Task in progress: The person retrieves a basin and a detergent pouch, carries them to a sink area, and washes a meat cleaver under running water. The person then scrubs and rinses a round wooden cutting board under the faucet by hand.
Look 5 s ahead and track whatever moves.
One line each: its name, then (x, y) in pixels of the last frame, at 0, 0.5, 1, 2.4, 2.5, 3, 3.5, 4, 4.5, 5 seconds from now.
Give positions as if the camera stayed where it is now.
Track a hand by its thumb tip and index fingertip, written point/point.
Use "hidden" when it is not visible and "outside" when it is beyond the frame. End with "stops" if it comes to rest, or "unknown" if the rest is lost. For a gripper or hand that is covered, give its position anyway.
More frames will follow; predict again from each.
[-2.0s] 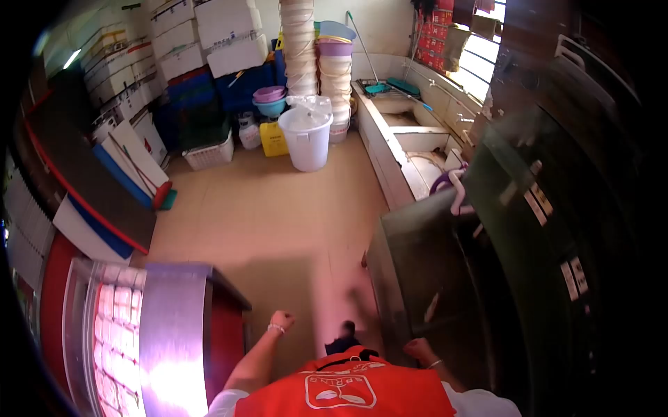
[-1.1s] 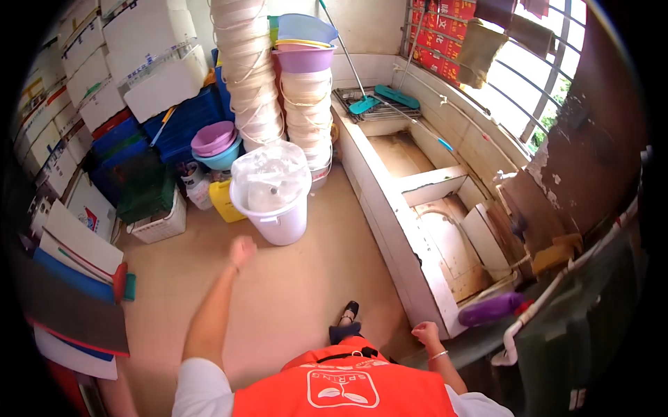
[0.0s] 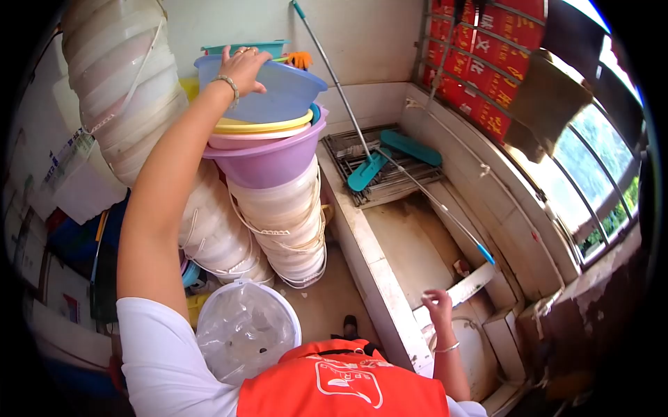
yellow duck-face basin: (263, 125) (263, 125) (256, 111) (419, 106) (437, 131) (476, 244) (557, 269) (515, 335) (496, 346) (459, 344)
translucent blue basin: (265, 90) (265, 47) (251, 36) (262, 111) stops
light pink basin: (258, 139) (258, 139) (266, 134) (402, 137) (416, 163) (441, 261) (468, 289) (412, 100) (273, 82) hidden
left hand: (260, 85)/(266, 59) (245, 36)/(236, 24) (239, 13)/(232, 3) (269, 118)/(264, 106) (298, 130)/(292, 116) (445, 259)/(441, 256) (446, 290)/(443, 290) (353, 122)/(350, 122) (238, 77)/(241, 78) (242, 361)/(239, 346)
right hand: (423, 300)/(427, 295) (326, 120)/(319, 107) (302, 109)/(298, 104) (448, 148)/(457, 141) (458, 179)/(468, 173) (463, 285)/(473, 287) (549, 305)/(550, 310) (515, 350)/(513, 355) (504, 362)/(498, 363) (470, 344)/(483, 342)

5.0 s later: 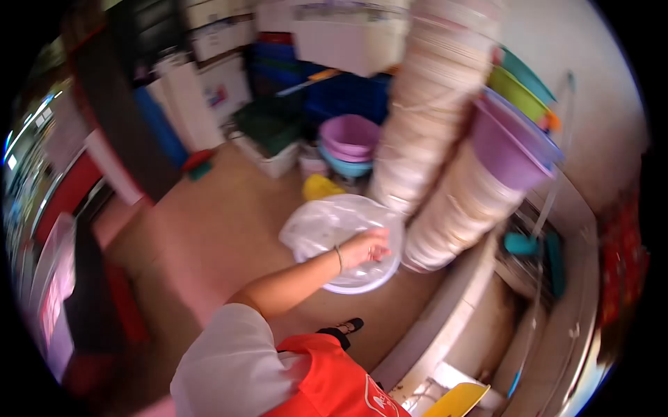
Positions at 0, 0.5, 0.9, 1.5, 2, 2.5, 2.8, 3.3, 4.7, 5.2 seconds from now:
yellow duck-face basin: (457, 401) (324, 224) (164, 208) (135, 223) (123, 224) (113, 186) (114, 190) (114, 187) (148, 230) (157, 268)
purple detergent pouch: hidden (142, 72) (142, 72) (142, 72) (142, 72) (142, 72) (142, 72) (142, 69) (102, 187) (90, 260)
left hand: (385, 240)/(388, 233) (234, 264)/(249, 264) (159, 245)/(166, 244) (141, 235)/(144, 235) (132, 227)/(136, 227) (120, 188)/(123, 188) (123, 187)/(126, 189) (123, 182)/(126, 185) (155, 210)/(156, 216) (155, 244)/(158, 251)
right hand: (455, 413)/outside (339, 286)/(344, 284) (177, 235)/(172, 225) (199, 136)/(203, 130) (161, 104)/(163, 99) (148, 84)/(151, 82) (139, 75)/(145, 73) (144, 70)/(147, 71) (102, 182)/(100, 183) (92, 259)/(92, 263)

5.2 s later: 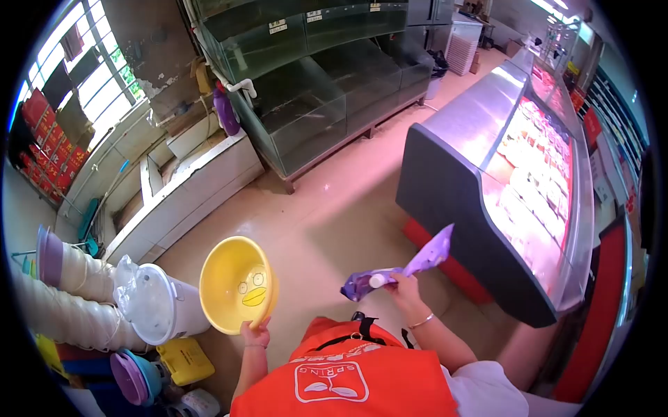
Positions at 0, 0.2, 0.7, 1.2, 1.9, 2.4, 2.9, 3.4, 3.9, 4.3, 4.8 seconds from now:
yellow duck-face basin: (238, 285) (237, 251) (293, 128) (362, 64) (412, 41) (443, 40) (457, 38) (469, 41) (469, 40) (485, 37) (489, 37)
purple detergent pouch: (399, 271) (366, 222) (351, 142) (395, 102) (439, 81) (461, 71) (478, 59) (487, 57) (493, 50) (499, 48) (505, 48)
left hand: (250, 320)/(256, 314) (247, 290)/(253, 284) (281, 167)/(288, 169) (351, 93)/(353, 96) (402, 60)/(403, 62) (433, 54)/(436, 58) (448, 49)/(451, 53) (462, 49)/(464, 52) (463, 46)/(465, 49) (480, 43)/(481, 45) (485, 42)/(486, 44)
right hand: (392, 273)/(393, 267) (361, 227)/(362, 223) (351, 144)/(352, 143) (388, 104)/(390, 104) (441, 80)/(442, 81) (468, 70)/(466, 71) (483, 58)/(483, 59) (489, 58)/(488, 58) (496, 50)/(495, 50) (501, 48)/(500, 49) (507, 48)/(506, 48)

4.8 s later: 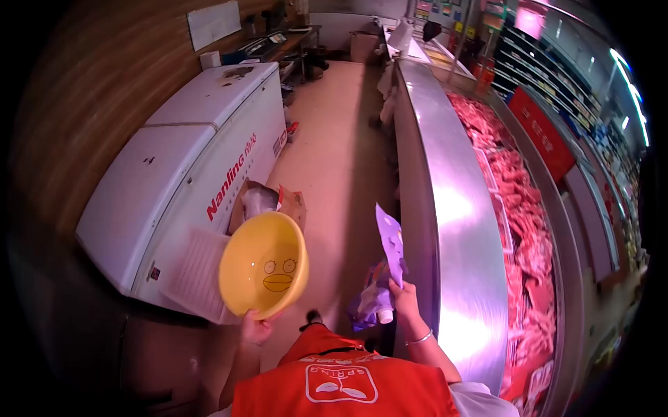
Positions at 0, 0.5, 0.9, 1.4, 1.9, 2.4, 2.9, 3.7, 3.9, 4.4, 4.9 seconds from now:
yellow duck-face basin: (263, 266) (305, 134) (311, 108) (313, 78) (327, 54) (317, 46) (315, 32) (289, 33) stops
purple detergent pouch: (380, 279) (386, 170) (376, 126) (370, 87) (368, 69) (368, 57) (366, 49) (353, 40) (347, 37) (329, 41) (320, 60)
left hand: (258, 309)/(269, 303) (298, 152)/(305, 154) (309, 118)/(314, 120) (314, 82)/(316, 84) (327, 57)/(329, 59) (319, 47)/(320, 49) (319, 33)/(319, 35) (296, 32)/(296, 34) (311, 30)/(311, 31) (330, 30)/(329, 30) (326, 46)/(325, 47)
right hand: (390, 282)/(385, 283) (392, 153)/(389, 154) (379, 99)/(377, 100) (371, 67)/(370, 68) (368, 50)/(367, 51) (367, 42)/(366, 43) (364, 36)/(363, 37) (351, 28)/(350, 29) (343, 27)/(343, 27) (332, 24)/(331, 25) (333, 30)/(332, 32)

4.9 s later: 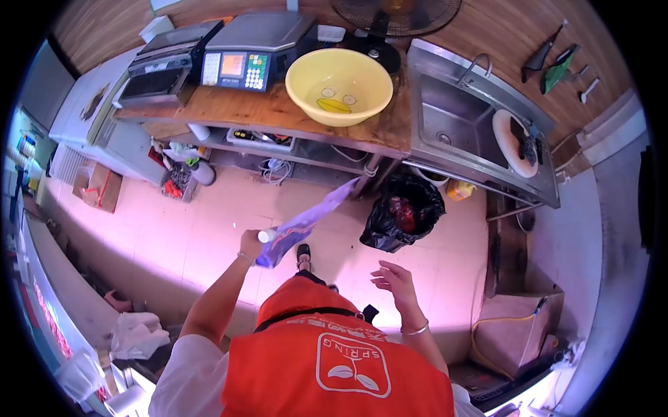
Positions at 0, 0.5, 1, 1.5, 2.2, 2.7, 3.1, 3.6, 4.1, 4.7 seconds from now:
purple detergent pouch: (297, 226) (288, 214) (287, 196) (287, 196) (287, 196) (287, 196) (287, 196) (287, 196) hidden hidden
left hand: (268, 237)/(267, 235) (260, 200)/(255, 198) (259, 206)/(256, 208) (275, 192)/(275, 194) (384, 229)/(380, 228) (476, 167)/(475, 166) (496, 143)/(494, 138) (480, 130)/(476, 124) (477, 87)/(479, 78) (468, 97)/(465, 93)
right hand: (385, 270)/(381, 263) (417, 119)/(416, 114) (390, 74)/(383, 64) (407, 83)/(411, 73) (492, 305)/(495, 302) (516, 259)/(517, 257) (530, 228)/(529, 227) (538, 186)/(537, 182) (531, 172)/(529, 166) (527, 156)/(525, 151)

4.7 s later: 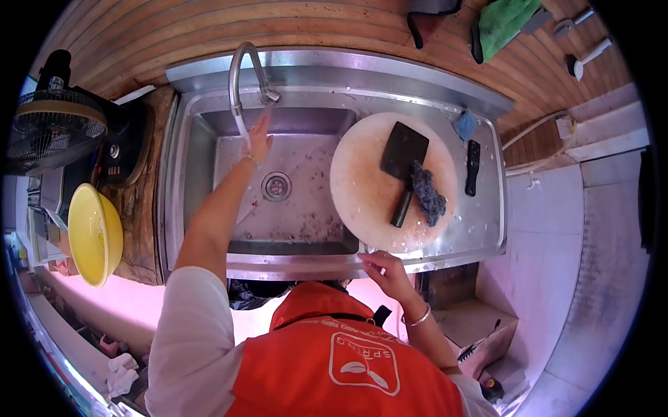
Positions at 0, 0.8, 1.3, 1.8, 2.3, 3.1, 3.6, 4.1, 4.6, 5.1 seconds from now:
black meat cleaver: (404, 160) (404, 160) (404, 160) (259, 146) (234, 158) (257, 170) (311, 162) (359, 186) (498, 287) (475, 374)
left hand: (268, 132)/(266, 120) (249, 129)/(237, 130) (252, 135)/(254, 142) (281, 152)/(269, 135) (244, 165)/(245, 166) (270, 169)/(254, 150) (258, 146)/(263, 144) (254, 89)/(249, 90) (265, 87)/(255, 85) (265, 222)/(257, 203)
right hand: (368, 268)/(364, 256) (249, 129)/(237, 133) (396, 209)/(402, 207) (282, 201)/(285, 197) (268, 200)/(272, 187) (286, 213)/(290, 205) (330, 219)/(336, 212) (355, 235)/(353, 232) (482, 314)/(476, 314) (461, 372)/(461, 372)

